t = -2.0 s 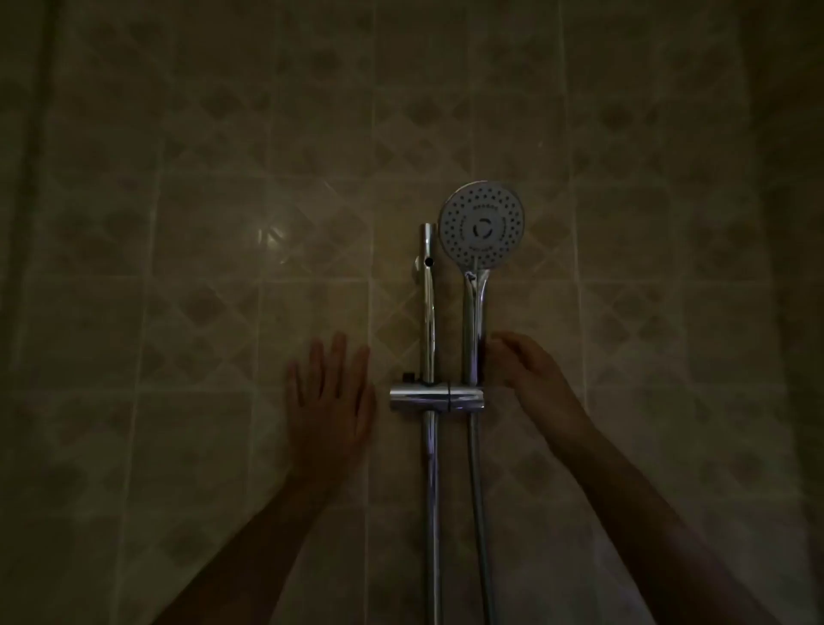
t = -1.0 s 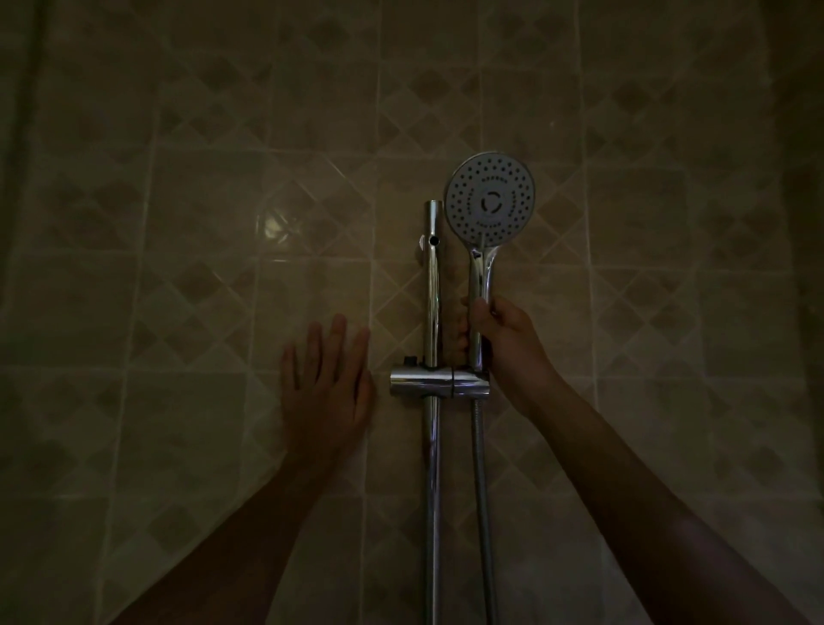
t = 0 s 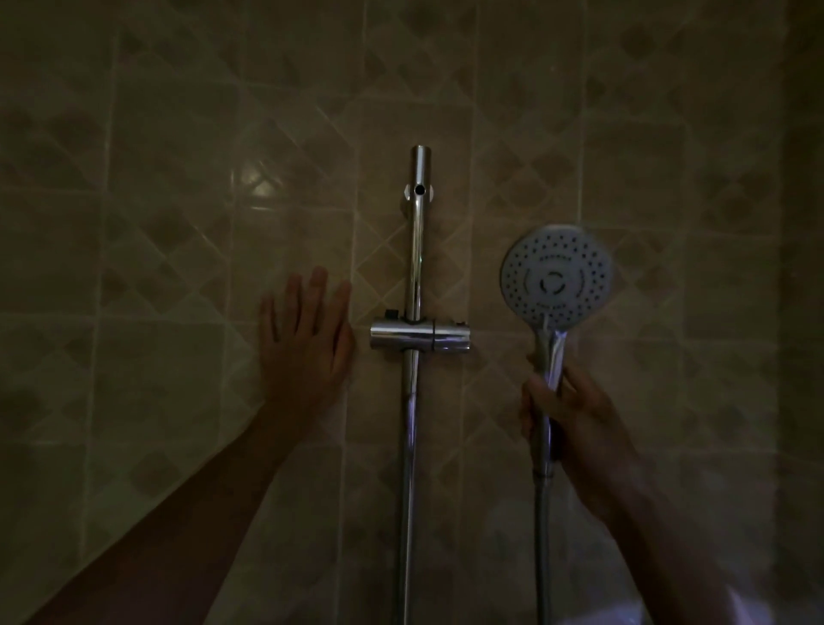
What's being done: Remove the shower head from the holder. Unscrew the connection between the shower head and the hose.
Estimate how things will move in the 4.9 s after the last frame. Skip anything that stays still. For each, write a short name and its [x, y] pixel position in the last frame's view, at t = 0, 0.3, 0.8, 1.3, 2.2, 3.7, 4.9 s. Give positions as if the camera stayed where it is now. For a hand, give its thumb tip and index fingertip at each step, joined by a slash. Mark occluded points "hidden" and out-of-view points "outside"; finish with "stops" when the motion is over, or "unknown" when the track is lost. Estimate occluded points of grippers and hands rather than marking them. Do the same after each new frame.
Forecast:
chrome handheld shower head: [551, 331] [555, 438] [568, 536] [577, 618] outside outside outside
flexible metal shower hose: [542, 552] outside outside outside outside outside outside
left hand: [341, 326]/[337, 284] [339, 337]/[333, 295] [311, 455]/[311, 416] outside outside outside outside
right hand: [530, 379]/[524, 374] [536, 485]/[536, 494] [558, 590]/[533, 558] outside outside outside outside

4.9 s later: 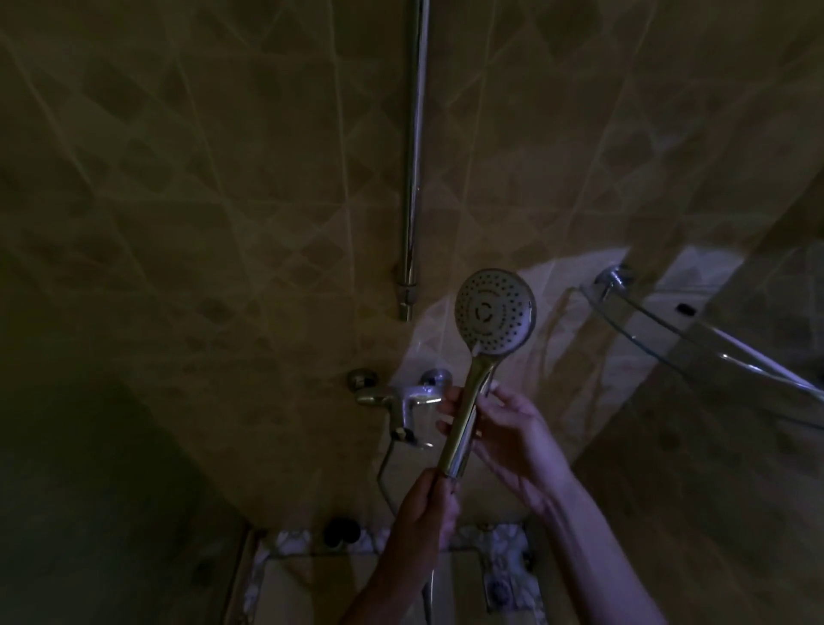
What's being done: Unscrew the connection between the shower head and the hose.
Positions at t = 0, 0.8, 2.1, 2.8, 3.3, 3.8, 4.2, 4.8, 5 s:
chrome handheld shower head: [485, 360] [485, 456] [558, 478] [542, 465] [543, 469] [544, 468] [534, 450] [533, 449] [543, 455]
flexible metal shower hose: [384, 490] [376, 543] [440, 567] [417, 550] [422, 553] [414, 564] stops
left hand: [467, 487]/[461, 497] [440, 578]/[445, 598] [515, 588]/[526, 607] [489, 579]/[501, 605] [499, 579]/[505, 598] [498, 580]/[510, 607] [500, 574]/[512, 600] [495, 567]/[507, 590] [502, 567]/[514, 588]
right hand: [471, 404]/[457, 387] [467, 495]/[459, 480] [538, 512]/[535, 502] [522, 502]/[515, 488] [509, 502]/[516, 485] [501, 494]/[522, 498] [525, 497]/[516, 476] [514, 494]/[514, 470] [518, 484]/[517, 476]

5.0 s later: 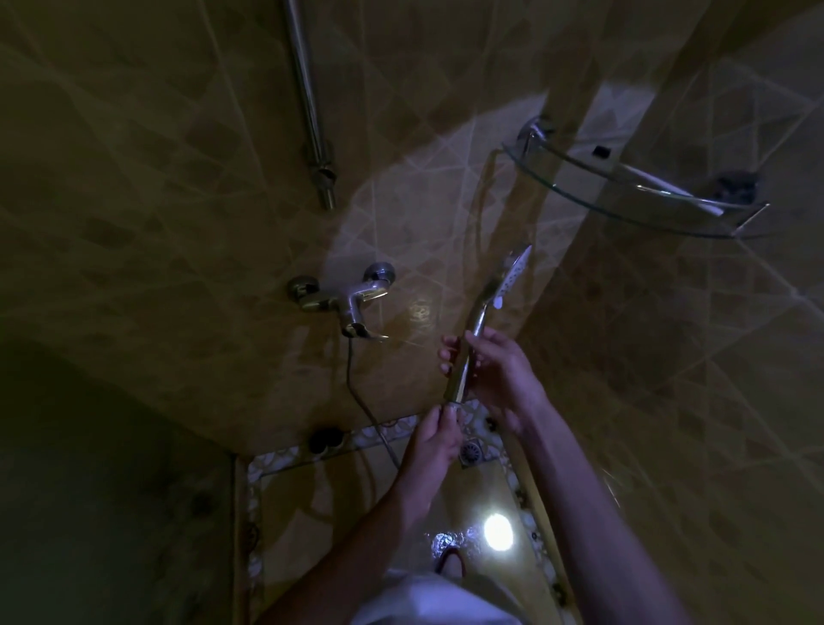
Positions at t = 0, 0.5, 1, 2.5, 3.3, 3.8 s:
chrome handheld shower head: [480, 309] [484, 300] [482, 293] [494, 295] [494, 284] [490, 282]
right hand: [460, 338]/[460, 334] [469, 333]/[467, 320] [472, 328]/[462, 321] [461, 330]/[468, 321] [458, 322]/[475, 315] [473, 320]/[463, 310]

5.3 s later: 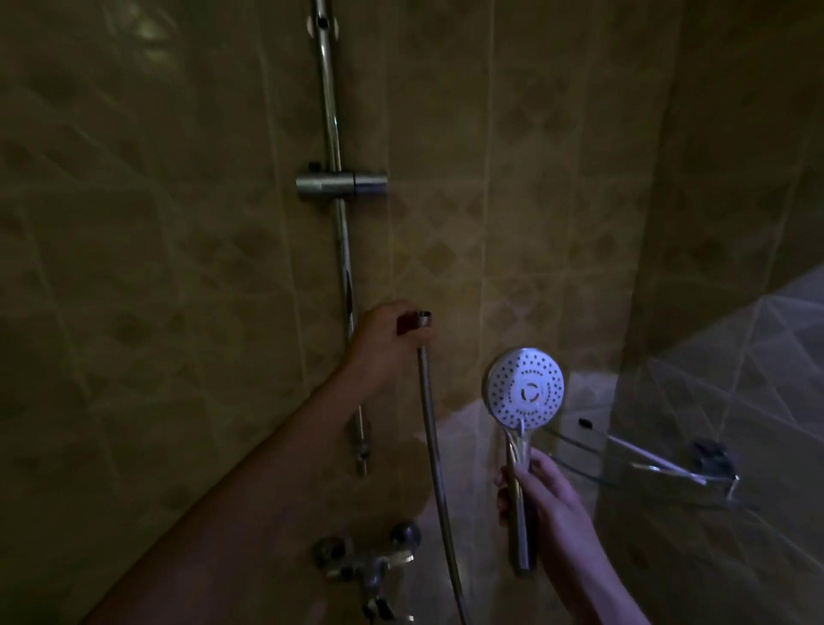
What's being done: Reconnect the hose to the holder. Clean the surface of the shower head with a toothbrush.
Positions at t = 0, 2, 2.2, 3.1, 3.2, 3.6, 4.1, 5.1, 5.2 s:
chrome handheld shower head: [519, 436] [519, 313] [516, 315] [506, 316] [515, 317] [568, 335] [556, 403] [508, 624] outside
flexible metal shower hose: [436, 470] [403, 367] [404, 367] [405, 372] [406, 375] [414, 436] stops
left hand: [438, 331]/[430, 323] [377, 171]/[384, 164] [383, 177]/[384, 167] [387, 178]/[377, 181] [384, 187]/[377, 186] [375, 248]/[374, 198] [382, 476]/[397, 482] outside outside
right hand: [512, 470]/[503, 456] [512, 342]/[510, 323] [510, 346]/[508, 323] [500, 346]/[499, 326] [507, 347]/[501, 331] [567, 355]/[554, 350] [556, 431]/[545, 427] outside outside

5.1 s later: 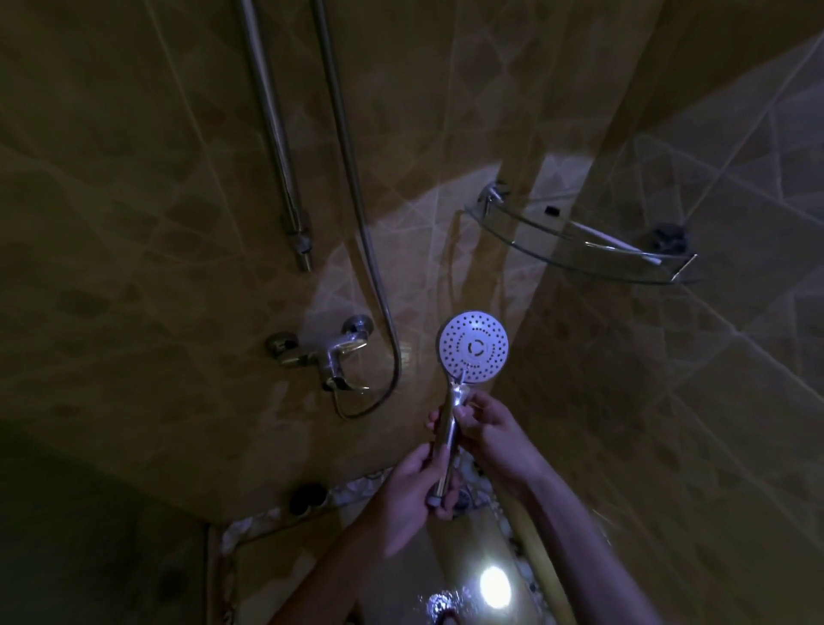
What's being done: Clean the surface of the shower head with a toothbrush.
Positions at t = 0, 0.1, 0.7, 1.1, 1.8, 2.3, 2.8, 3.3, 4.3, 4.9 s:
chrome handheld shower head: [460, 388] [459, 391] [455, 389] [457, 380] [458, 383] [470, 425] [464, 411] [462, 412] [444, 414] [439, 417]
white toothbrush with dark bristles: [605, 237] [605, 237] [605, 237] [608, 235] [577, 253] [521, 398] [513, 376] [511, 359] [481, 406] [484, 394]
left hand: [449, 453]/[451, 464] [451, 455]/[453, 463] [461, 456]/[465, 464] [467, 445]/[470, 451] [471, 448]/[476, 454] [464, 491]/[466, 491] [460, 473]/[459, 477] [460, 475]/[460, 480] [445, 476]/[444, 478] [438, 476]/[439, 472]
right hand: [454, 408]/[449, 403] [454, 412]/[450, 410] [609, 232]/[601, 230] [596, 232]/[600, 223] [578, 265]/[569, 262] [527, 402]/[522, 415] [520, 377]/[517, 377] [514, 356]/[518, 361] [479, 396]/[497, 409] [488, 392]/[492, 396]

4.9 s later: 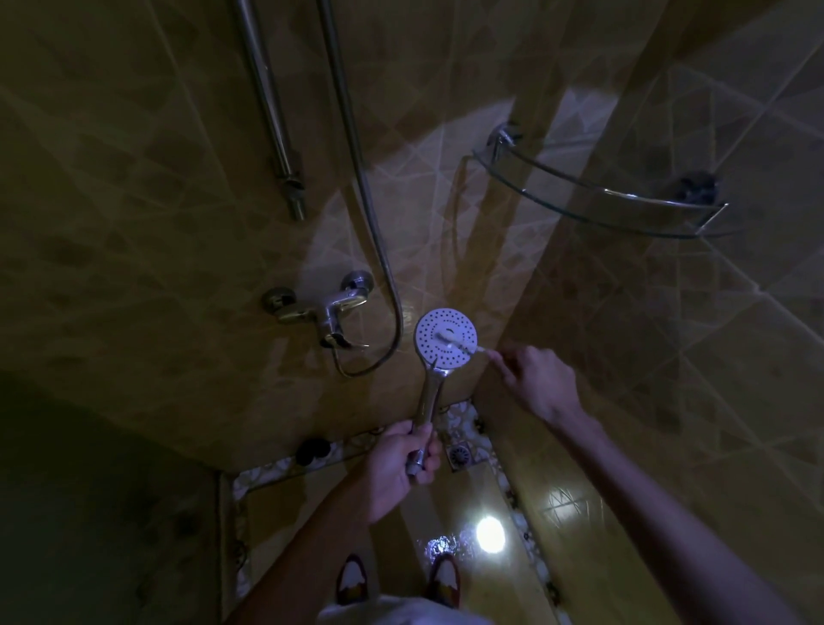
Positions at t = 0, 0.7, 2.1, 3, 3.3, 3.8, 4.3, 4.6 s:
chrome handheld shower head: [438, 374] [430, 366] [423, 362] [430, 356] [436, 356] [429, 362] [417, 366] [423, 363]
white toothbrush with dark bristles: [485, 352] [473, 364] [477, 363] [468, 360] [482, 322] [461, 332] [448, 342] [461, 312]
left hand: [435, 432]/[436, 428] [423, 408]/[431, 417] [426, 405]/[426, 424] [427, 399]/[420, 416] [434, 403]/[428, 419] [427, 408]/[419, 426] [416, 408]/[407, 430] [420, 407]/[411, 429]
right hand: [490, 350]/[494, 355] [476, 362]/[484, 374] [481, 366]/[481, 381] [473, 360]/[478, 368] [486, 315]/[493, 327] [458, 327]/[475, 335] [446, 336]/[466, 343] [459, 310]/[476, 319]

